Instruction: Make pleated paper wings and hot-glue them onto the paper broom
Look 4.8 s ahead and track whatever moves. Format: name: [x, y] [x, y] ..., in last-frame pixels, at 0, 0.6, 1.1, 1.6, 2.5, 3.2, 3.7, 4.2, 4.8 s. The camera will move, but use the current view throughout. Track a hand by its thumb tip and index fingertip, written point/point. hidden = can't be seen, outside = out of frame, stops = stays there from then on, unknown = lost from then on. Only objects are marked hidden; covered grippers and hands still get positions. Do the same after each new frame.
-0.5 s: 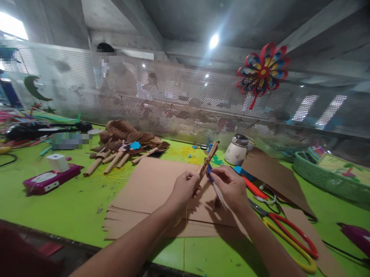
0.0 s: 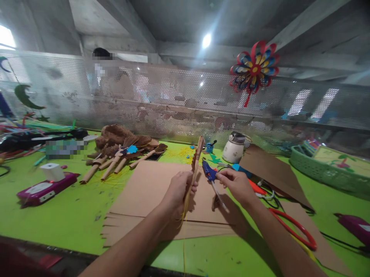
blue hot glue gun: [210, 172] [208, 173] [208, 171] [219, 161] [221, 165] [221, 167] [219, 164] [217, 164] [215, 166]
right hand: [217, 174]/[216, 179] [211, 178]/[211, 175] [217, 174]/[212, 169] [220, 167]/[217, 163] [233, 178]/[225, 181] [233, 180]/[224, 181] [235, 173]/[225, 179] [233, 175]/[223, 181] [230, 181]/[223, 184]

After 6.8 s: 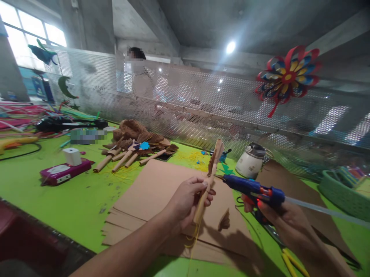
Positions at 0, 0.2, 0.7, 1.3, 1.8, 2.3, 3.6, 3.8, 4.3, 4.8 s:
right hand: [257, 204]/[247, 205] [254, 204]/[245, 203] [253, 205]/[247, 208] [253, 205]/[250, 212] [253, 205]/[249, 212] [254, 206]/[251, 214] [253, 205]/[247, 208] [256, 205]/[250, 208] [253, 206]/[245, 204] [259, 206]/[251, 201]

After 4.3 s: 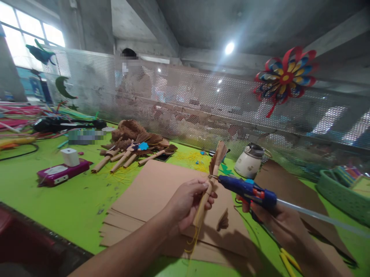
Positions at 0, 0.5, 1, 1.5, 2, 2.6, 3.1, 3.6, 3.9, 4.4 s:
brown paper broom with yellow string: [209, 186] [208, 184] [203, 175] [204, 181] [218, 181] [219, 185] [219, 185] stops
blue hot glue gun: [250, 192] [256, 194] [238, 183] [219, 188] [210, 181] stops
left hand: [209, 188]/[210, 188] [207, 185]/[210, 186] [202, 179]/[204, 179] [206, 183]/[206, 181] [220, 193]/[217, 189] [221, 194]/[218, 194] [218, 191]/[214, 196] [217, 190]/[212, 195] [216, 190]/[212, 193] [213, 187]/[212, 195]
right hand: [252, 206]/[244, 204] [257, 206]/[250, 201] [233, 188]/[231, 182] [227, 186]/[220, 180] [229, 185]/[229, 181] [231, 191]/[229, 188] [228, 192]/[225, 194] [225, 199]/[217, 196] [224, 202]/[213, 197] [223, 201]/[215, 194]

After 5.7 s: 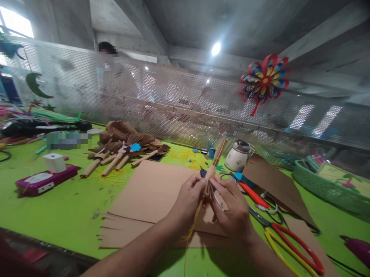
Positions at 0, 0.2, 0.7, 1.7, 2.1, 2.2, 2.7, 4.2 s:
brown paper broom with yellow string: [208, 179] [208, 179] [208, 180] [208, 180] [207, 181] [206, 180] [207, 184] [220, 189]
left hand: [208, 182]/[206, 187] [207, 181]/[207, 188] [208, 181]/[207, 187] [207, 184]/[206, 189] [206, 183]/[208, 189] [205, 183]/[208, 189] [204, 183]/[209, 183] [227, 209]/[225, 203]
right hand: [212, 196]/[209, 180] [213, 196]/[209, 181] [213, 196]/[209, 182] [212, 196]/[210, 182] [212, 196]/[210, 181] [211, 197]/[212, 179] [227, 179]/[223, 181] [231, 171]/[224, 171]

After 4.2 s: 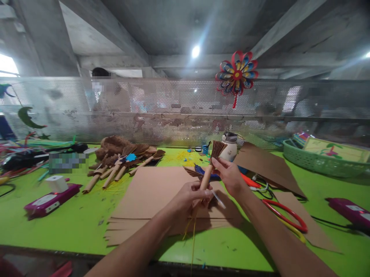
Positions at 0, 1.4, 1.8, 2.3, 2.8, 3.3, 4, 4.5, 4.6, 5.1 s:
brown paper broom with yellow string: [206, 178] [215, 183] [213, 185] [212, 180] [211, 182] [194, 169] [191, 171] [189, 169] [188, 169] [186, 168]
left hand: [212, 193]/[213, 189] outside unknown
right hand: [213, 161]/[209, 162] [223, 160]/[222, 160] [221, 162]/[220, 162] [219, 161]/[217, 162] [216, 161]/[212, 163] [212, 165]/[210, 170] [216, 176]/[211, 178] [210, 179]/[204, 174] stops

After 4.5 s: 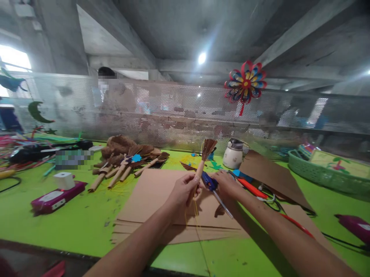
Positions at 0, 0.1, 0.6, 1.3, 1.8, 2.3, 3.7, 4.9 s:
brown paper broom with yellow string: [198, 174] [197, 174] [195, 172] [196, 168] [201, 169] [201, 170] [201, 169] [184, 158]
blue hot glue gun: [210, 183] [210, 182] [211, 177] [232, 169] [234, 172] [234, 172] [234, 170] [218, 176]
left hand: [201, 178]/[201, 182] [201, 177]/[200, 181] [199, 176]/[197, 176] [195, 173]/[199, 175] [199, 175]/[205, 177] [198, 175]/[204, 177] [199, 175]/[205, 177] [184, 163]/[187, 166]
right hand: [216, 186]/[210, 179] [215, 185]/[209, 179] [217, 184]/[211, 179] [242, 174]/[228, 177] [242, 184]/[233, 192] [241, 184]/[232, 194] [242, 183]/[235, 193] [220, 180]/[217, 176]

